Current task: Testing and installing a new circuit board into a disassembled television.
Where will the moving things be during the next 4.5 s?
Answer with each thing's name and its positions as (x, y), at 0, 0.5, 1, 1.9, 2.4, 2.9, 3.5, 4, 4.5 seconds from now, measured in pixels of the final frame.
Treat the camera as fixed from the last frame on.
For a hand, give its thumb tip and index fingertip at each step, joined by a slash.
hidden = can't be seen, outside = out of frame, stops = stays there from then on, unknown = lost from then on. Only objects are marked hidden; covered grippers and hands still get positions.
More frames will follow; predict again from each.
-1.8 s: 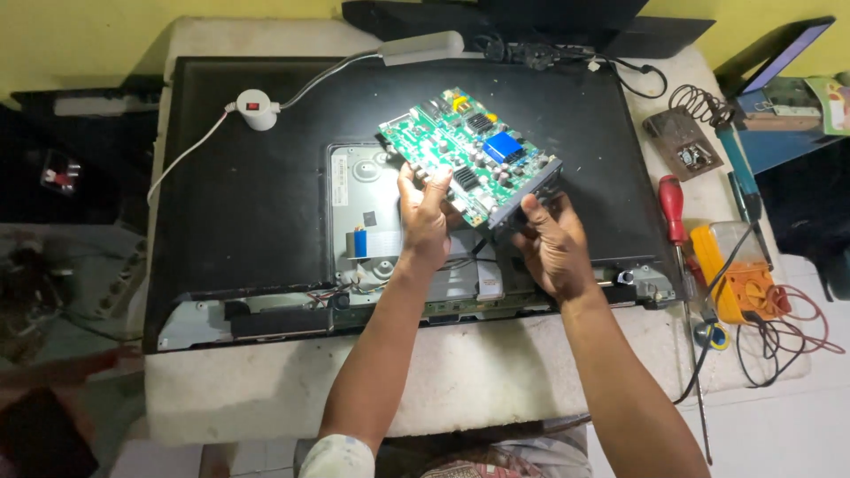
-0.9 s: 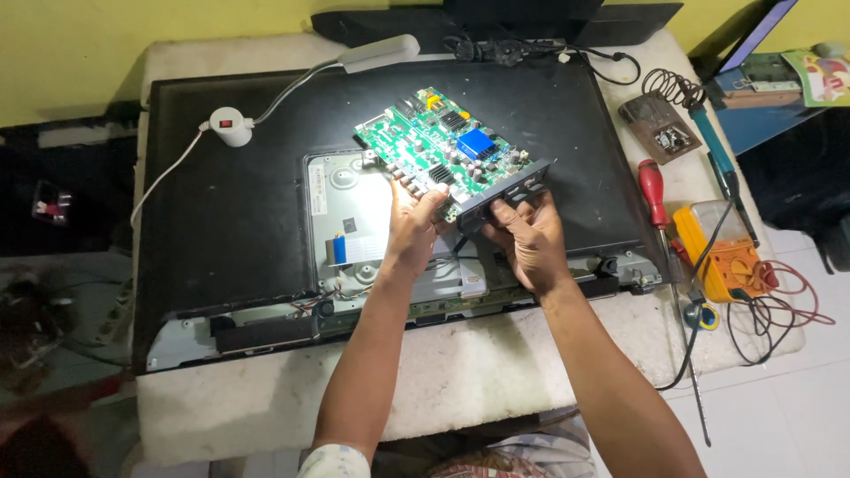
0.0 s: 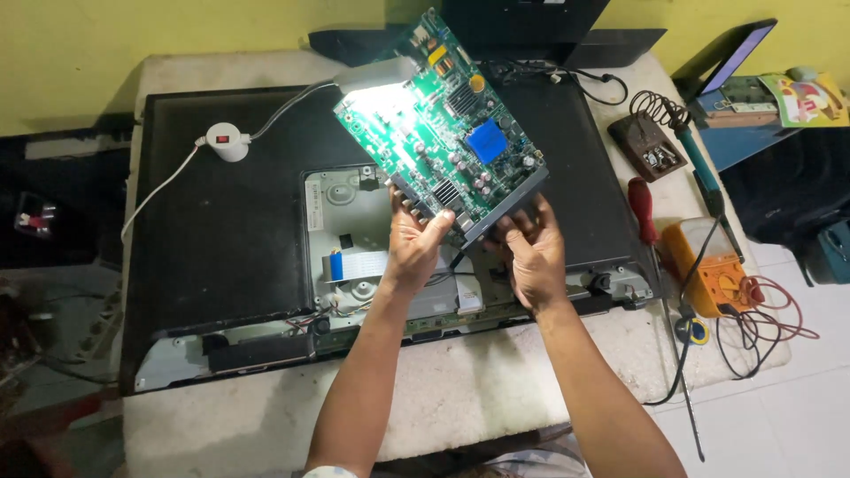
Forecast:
green circuit board: (441, 130) (434, 161) (439, 138) (462, 158) (448, 186) stops
black plastic port bracket with round holes: hidden hidden hidden hidden hidden hidden hidden (549, 56) (578, 80)
dark gray plastic port bracket with rectangular slots: (505, 206) (495, 209) (501, 211) (504, 235) (497, 243) (500, 242) (493, 232) (496, 229) (499, 235)
left hand: (440, 210)/(413, 183) (449, 210)/(418, 182) (453, 218)/(427, 192) (458, 223)/(432, 177) (425, 209)/(415, 195) (432, 215)/(435, 201) (432, 200)/(411, 179) (430, 201)/(413, 179) (413, 195)/(387, 197)
right hand: (505, 221)/(528, 194) (493, 222)/(510, 201) (491, 221)/(503, 203) (556, 200)/(531, 204) (540, 211)/(518, 219) (563, 100)/(557, 95) (537, 57)/(524, 62) (556, 47)/(555, 54) (601, 103)/(610, 82)

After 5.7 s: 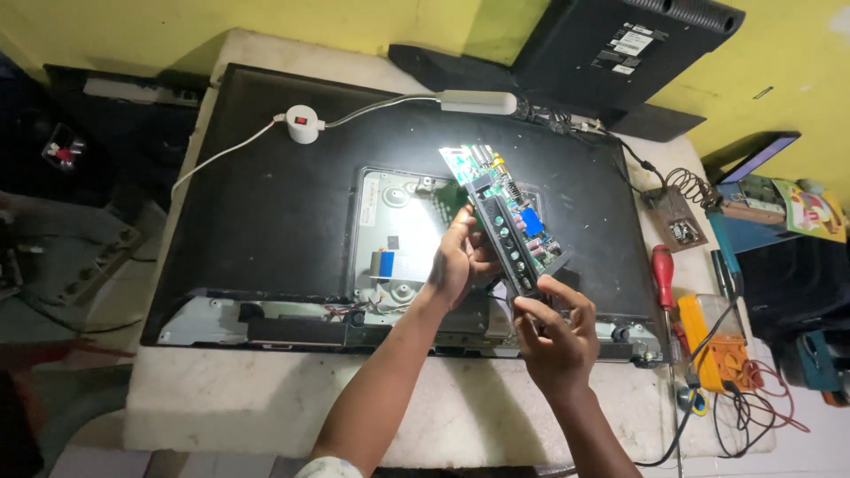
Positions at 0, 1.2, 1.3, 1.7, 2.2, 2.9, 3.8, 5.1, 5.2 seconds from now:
green circuit board: (513, 212) (505, 205) (490, 199) (508, 212) (510, 208) (515, 207) (535, 204) (544, 194) (545, 195)
black plastic port bracket with round holes: (505, 239) (504, 239) (534, 245) (491, 237) (493, 243) (485, 234) (489, 228) (477, 226) (478, 228)
dark gray plastic port bracket with rectangular slots: (554, 267) hidden hidden (555, 268) (560, 259) (548, 267) (549, 281) stops
left hand: (466, 215)/(491, 207) (476, 219)/(492, 204) (475, 218)/(492, 203) (449, 202)/(490, 197) (490, 229)/(490, 213) (485, 218)/(486, 198) (504, 247)/(478, 210) (462, 226)/(466, 206) (461, 223)/(464, 204)
right hand: (525, 306)/(520, 304) (552, 287)/(562, 273) (557, 292)/(571, 281) (509, 293)/(511, 296) (505, 299)/(518, 287) (554, 245)/(593, 225) (584, 249)/(591, 237) (582, 241)/(591, 225) (583, 241)/(592, 226)

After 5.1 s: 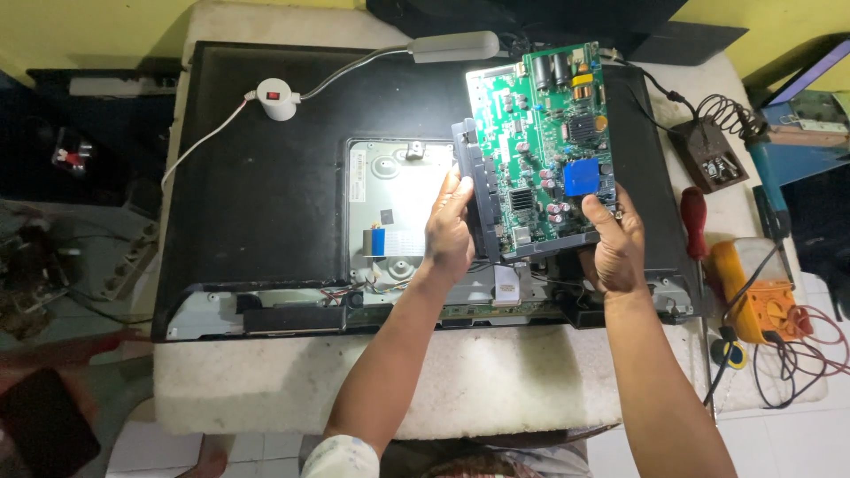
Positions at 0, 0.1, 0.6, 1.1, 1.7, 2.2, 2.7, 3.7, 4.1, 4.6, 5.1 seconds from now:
green circuit board: (545, 146) (545, 147) (544, 144) (542, 147) (539, 147) (541, 153) (556, 162) (554, 162) (565, 163) stops
black plastic port bracket with round holes: (477, 189) (478, 191) (471, 201) (470, 191) (469, 199) (465, 203) (460, 200) (458, 203) (458, 201) (466, 201) (457, 201)
dark gray plastic port bracket with rectangular slots: (555, 244) (555, 246) (554, 248) (556, 245) (556, 246) (553, 253) (556, 256) (554, 262) (564, 263) stops
left hand: (460, 190)/(463, 168) (458, 187)/(461, 165) (459, 185)/(467, 164) (451, 186)/(458, 169) (457, 181)/(467, 164) (455, 178)/(464, 161) (447, 180)/(455, 163) (453, 180)/(459, 160) (449, 183)/(457, 164) (458, 177)/(468, 158) (443, 183)/(449, 164)
right hand: (589, 195)/(600, 176) (591, 194)/(602, 176) (591, 197)/(604, 176) (586, 195)/(601, 172) (584, 197)/(597, 172) (588, 202)/(602, 179) (596, 211)/(607, 188) (606, 227)/(610, 186) (614, 230)/(618, 189) (609, 230)/(620, 190) (607, 232)/(622, 193)

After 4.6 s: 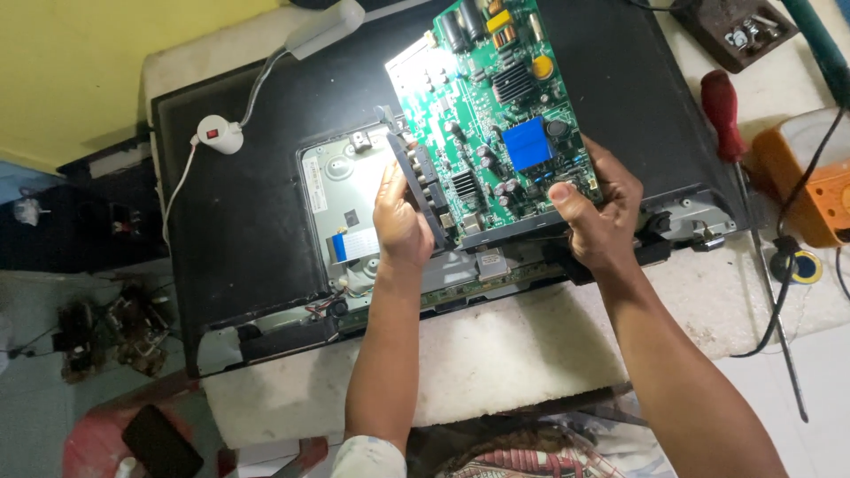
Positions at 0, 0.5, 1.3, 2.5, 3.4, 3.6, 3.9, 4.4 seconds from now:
green circuit board: (486, 117) (490, 116) (480, 117) (455, 144) (467, 171) (466, 169) (484, 160) (511, 143)
black plastic port bracket with round holes: (417, 183) (421, 181) (414, 182) (423, 174) (403, 219) (403, 214) (411, 204) (429, 161)
dark gray plastic port bracket with rectangular slots: (513, 230) (515, 230) (503, 228) (523, 223) (486, 276) (485, 275) (506, 265) (511, 242)
left hand: (398, 162)/(405, 137) (399, 167)/(401, 145) (391, 179)/(393, 162) (397, 181)/(395, 138) (377, 167)/(386, 169) (380, 166)/(389, 170) (393, 166)/(401, 162) (424, 177)/(426, 166)
right hand: (550, 185)/(559, 131) (553, 185)/(566, 132) (534, 185)/(546, 131) (516, 192)/(509, 153) (513, 179)/(519, 133) (523, 174)/(529, 131) (551, 157)/(560, 125) (566, 148)/(579, 119)

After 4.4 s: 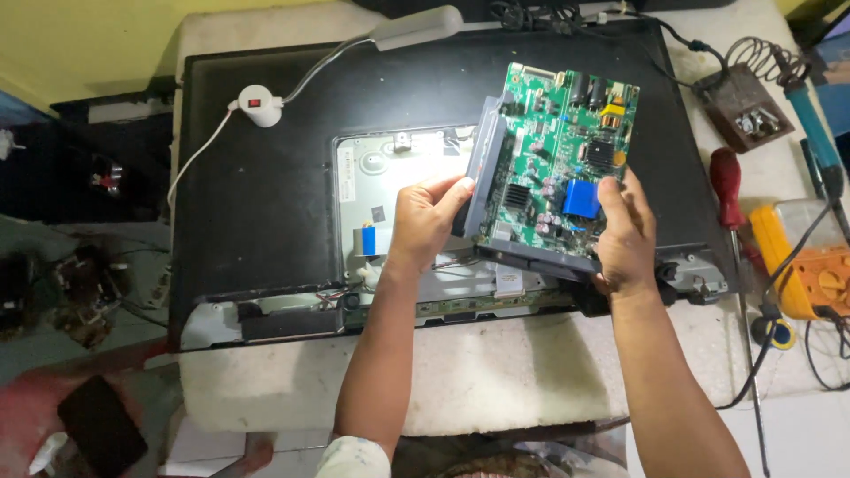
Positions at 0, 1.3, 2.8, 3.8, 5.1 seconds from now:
green circuit board: (560, 166) (581, 150) (610, 244) (587, 160) (567, 208)
black plastic port bracket with round holes: (481, 167) (491, 152) (571, 289) (515, 110) (488, 193)
dark gray plastic port bracket with rectangular slots: (537, 260) (546, 252) (709, 324) (637, 55) (554, 97)
left hand: (474, 181)/(476, 172) (472, 173)/(478, 160) (508, 239)/(497, 201) (482, 179)/(494, 171) (488, 179)/(487, 167)
right hand: (609, 180)/(621, 158) (623, 181)/(639, 145) (678, 233)/(631, 180) (645, 167)/(622, 165) (647, 183)/(582, 201)

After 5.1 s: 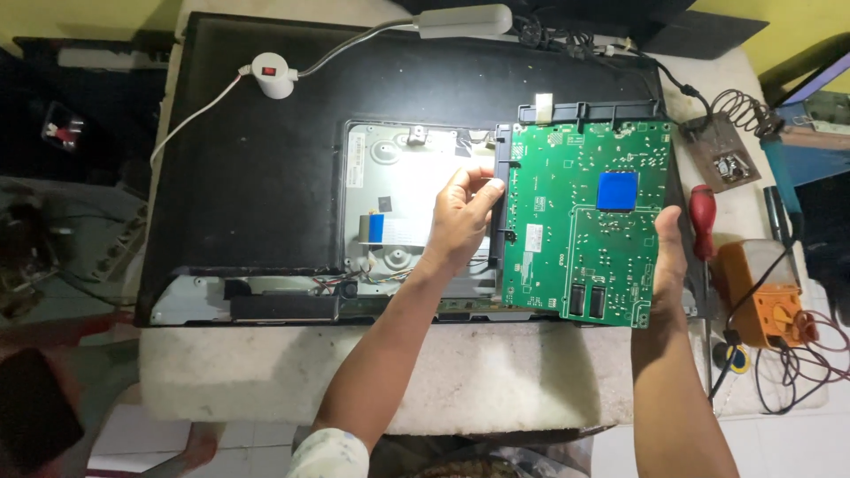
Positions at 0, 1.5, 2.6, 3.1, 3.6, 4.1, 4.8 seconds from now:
green circuit board: (584, 219) (594, 156) (629, 166) (600, 181) (590, 180) (613, 175) (612, 177)
black plastic port bracket with round holes: (501, 197) (567, 220) (579, 238) (575, 265) (563, 261) (580, 254) (575, 251)
dark gray plastic port bracket with rectangular slots: (587, 112) (495, 128) (511, 150) (484, 193) (477, 193) (505, 168) (505, 166)
left hand: (504, 183)/(502, 172) (508, 193)/(475, 160) (506, 199)/(501, 175) (488, 175)/(477, 146) (479, 177)/(468, 156) (496, 199)/(494, 170) (510, 221)/(500, 169)
right hand: (674, 201)/(609, 212) (653, 214)/(655, 172) (679, 219)/(691, 204) (656, 227)/(666, 215) (627, 220)/(635, 219) (656, 209)/(648, 205) (649, 210)/(657, 210)

